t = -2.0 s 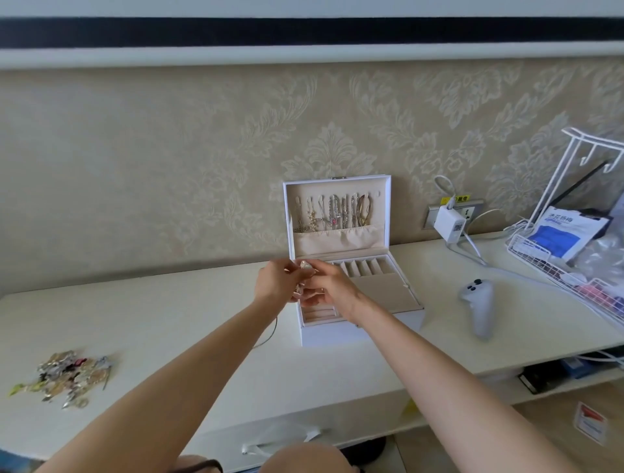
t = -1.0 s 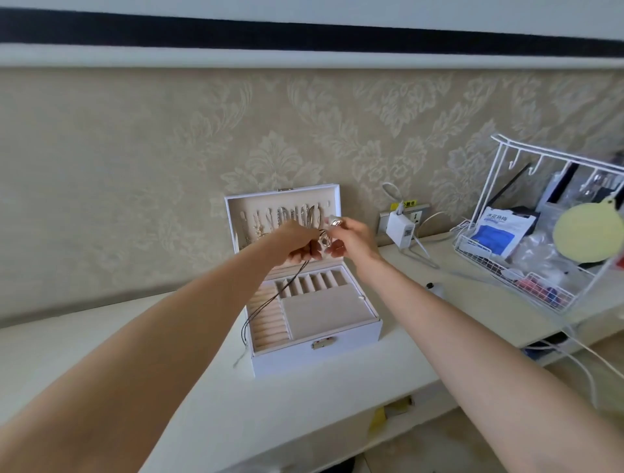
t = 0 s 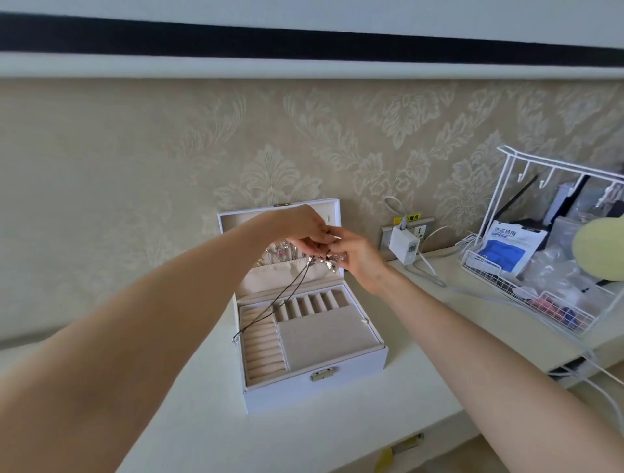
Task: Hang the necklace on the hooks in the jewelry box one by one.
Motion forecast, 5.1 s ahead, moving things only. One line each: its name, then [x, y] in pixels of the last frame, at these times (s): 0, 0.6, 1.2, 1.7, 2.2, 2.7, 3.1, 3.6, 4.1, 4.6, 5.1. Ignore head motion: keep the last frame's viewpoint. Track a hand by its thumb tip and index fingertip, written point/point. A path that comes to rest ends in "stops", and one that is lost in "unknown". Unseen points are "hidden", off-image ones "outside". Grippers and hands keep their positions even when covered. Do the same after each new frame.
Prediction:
black cord necklace with silver pendant: [324, 259] [330, 236] [334, 258] [330, 241] [326, 241] stops
left hand: [333, 238]/[329, 242] [321, 220]/[324, 230] [319, 221]/[318, 228] [319, 238]/[320, 246] [323, 261]/[327, 266] [335, 271]/[330, 279] [329, 286]/[338, 285] [313, 275]/[317, 281] [285, 253]/[285, 257] [289, 263]/[293, 262] [309, 277]/[295, 267]
right hand: [329, 249]/[315, 233] [334, 217]/[335, 224] [337, 211]/[340, 213] [334, 239]/[336, 232] [333, 247]/[337, 236] [344, 259]/[340, 257] [334, 252]/[333, 252] [327, 268]/[332, 261] [333, 266]/[328, 263] [323, 265]/[320, 263] [326, 259]/[324, 261]

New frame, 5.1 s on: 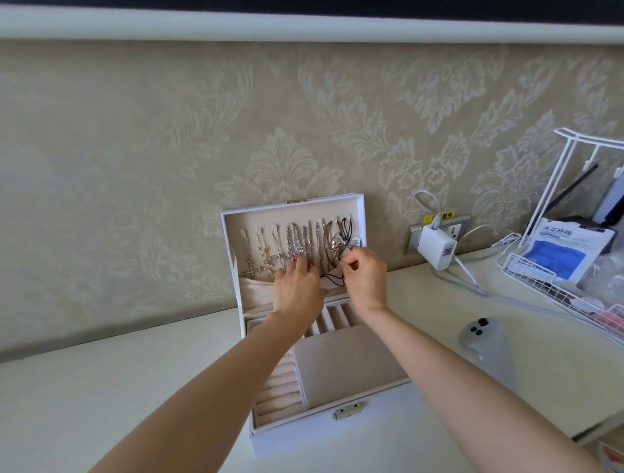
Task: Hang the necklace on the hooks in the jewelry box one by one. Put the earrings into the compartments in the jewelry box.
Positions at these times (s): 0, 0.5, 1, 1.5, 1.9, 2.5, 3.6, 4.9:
black cord necklace with silver pendant: [344, 242] [343, 242] [342, 241] [343, 241] [135, 278] stops
white jewelry box: [316, 329] [316, 329] [316, 329] [316, 329] [316, 329] [315, 333] [161, 374] [79, 378]
left hand: [328, 285]/[311, 273] [324, 265]/[312, 269] [329, 272]/[311, 268] [326, 272]/[312, 262] [312, 303]/[309, 290] [241, 350]/[238, 320] [77, 415]/[73, 366] outside
right hand: [346, 264]/[344, 266] [351, 272]/[342, 266] [348, 267]/[344, 266] [354, 278]/[348, 273] [357, 289]/[342, 275] [386, 317]/[385, 310] [272, 351]/[265, 350] outside

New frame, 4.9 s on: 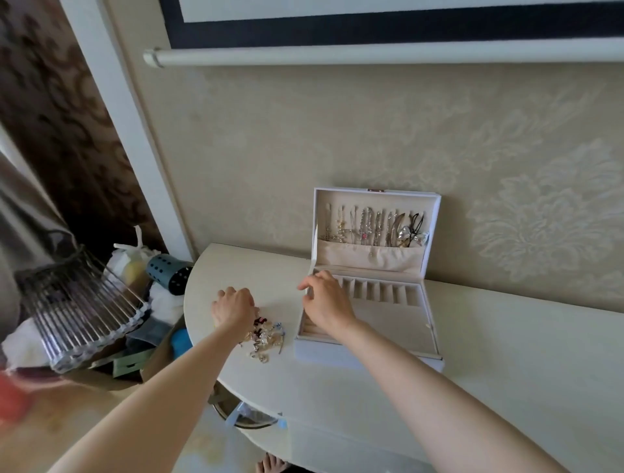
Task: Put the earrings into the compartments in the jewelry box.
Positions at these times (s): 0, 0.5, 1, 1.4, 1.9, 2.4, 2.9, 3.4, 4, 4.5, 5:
small silver earring: hidden hidden [297, 268] [329, 261] [325, 271] hidden hidden hidden [326, 280] stops
left hand: [254, 304]/[249, 302] [262, 301]/[250, 300] [299, 268]/[299, 271] [328, 261]/[329, 264] [322, 274]/[320, 265] [321, 285]/[321, 290] [246, 293]/[231, 290] [259, 306]/[252, 304] [252, 316]/[253, 312] [268, 319]/[268, 311] [274, 288]/[275, 289]
right hand: [309, 293]/[299, 285] [314, 294]/[299, 292] [304, 273]/[295, 259] [331, 264]/[330, 260] [330, 271]/[328, 268] [337, 281]/[335, 280] [304, 274]/[296, 271] [302, 283]/[291, 286] [277, 315]/[268, 320] [279, 322]/[277, 324] [286, 301]/[277, 298]

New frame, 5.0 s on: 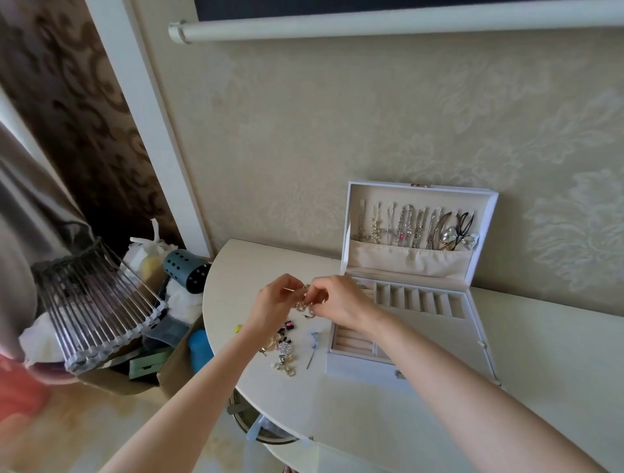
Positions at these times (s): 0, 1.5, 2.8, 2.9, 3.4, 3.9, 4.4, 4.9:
gold dangling earrings: [304, 307] [320, 296] [392, 292] [393, 293] [385, 295] stops
left hand: [301, 292]/[302, 294] [311, 295]/[313, 301] [390, 283]/[389, 280] [388, 292]/[389, 288] [374, 288]/[372, 282] [256, 321]/[245, 314] [273, 322]/[271, 315] [288, 309]/[287, 307]
right hand: [315, 309]/[306, 304] [326, 299]/[320, 291] [405, 293]/[389, 290] [406, 294]/[387, 289] [396, 274]/[381, 268] [300, 306]/[293, 308] [298, 316]/[292, 315] [307, 304]/[295, 298]

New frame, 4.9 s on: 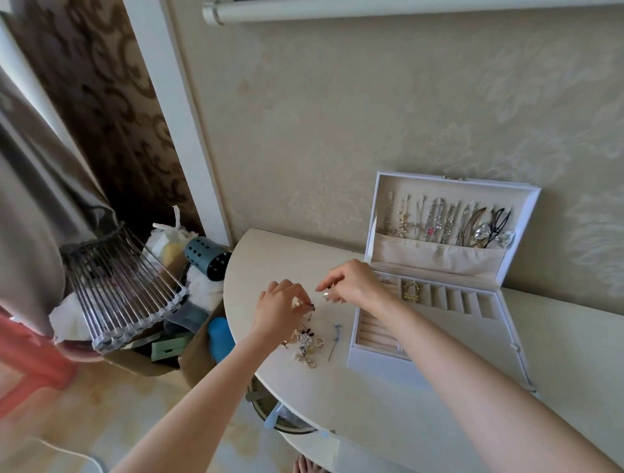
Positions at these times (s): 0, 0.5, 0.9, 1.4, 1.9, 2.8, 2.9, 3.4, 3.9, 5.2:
silver pearl earring: [326, 293] [334, 308] hidden hidden hidden hidden hidden [331, 305] [327, 298] [347, 293]
left hand: [309, 301]/[308, 299] [293, 304]/[294, 300] [267, 314]/[263, 303] [294, 316]/[287, 309] [308, 333]/[305, 327] [308, 355]/[298, 347] [288, 340]/[282, 335] [256, 319]/[256, 314] [288, 305]/[290, 295] [298, 306]/[296, 301]
right hand: [329, 296]/[318, 290] [338, 298]/[326, 303] [339, 300]/[326, 308] [327, 336]/[315, 329] [326, 328]/[316, 323] [323, 326]/[322, 322] [326, 320]/[317, 316] [332, 307]/[324, 305] [323, 300]/[330, 297] [345, 288]/[344, 285]

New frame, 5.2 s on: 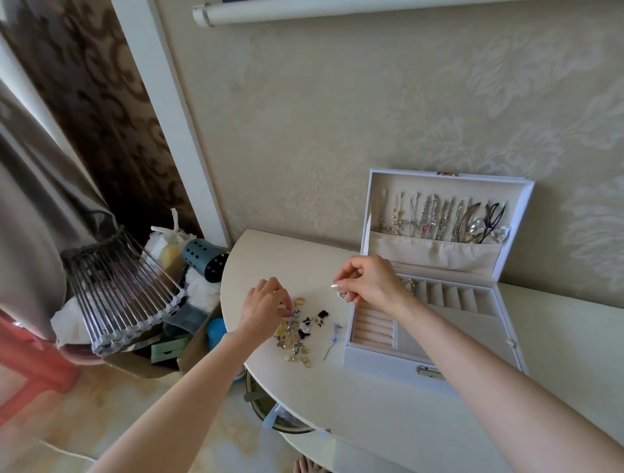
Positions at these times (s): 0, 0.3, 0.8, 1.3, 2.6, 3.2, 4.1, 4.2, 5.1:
silver pearl earring: [341, 292] [353, 286] [411, 282] [411, 284] [379, 280] hidden hidden hidden hidden
small stud earring: hidden [303, 289] [383, 277] [381, 276] hidden hidden hidden hidden hidden
blue charm earring: hidden hidden hidden hidden hidden [377, 278] [376, 288] stops
left hand: [295, 306]/[292, 301] [299, 285]/[295, 285] [380, 272]/[381, 271] [382, 269]/[379, 267] [316, 315]/[305, 311] [373, 278]/[367, 281] [287, 313]/[287, 309] [287, 316]/[286, 312] [299, 316]/[301, 310]
right hand: [339, 287]/[338, 284] [352, 282]/[352, 278] [416, 284]/[411, 277] [413, 281]/[409, 276] [388, 274]/[379, 276] [371, 291]/[372, 277] [386, 289]/[379, 287] [383, 289]/[376, 290] [382, 276]/[379, 275]

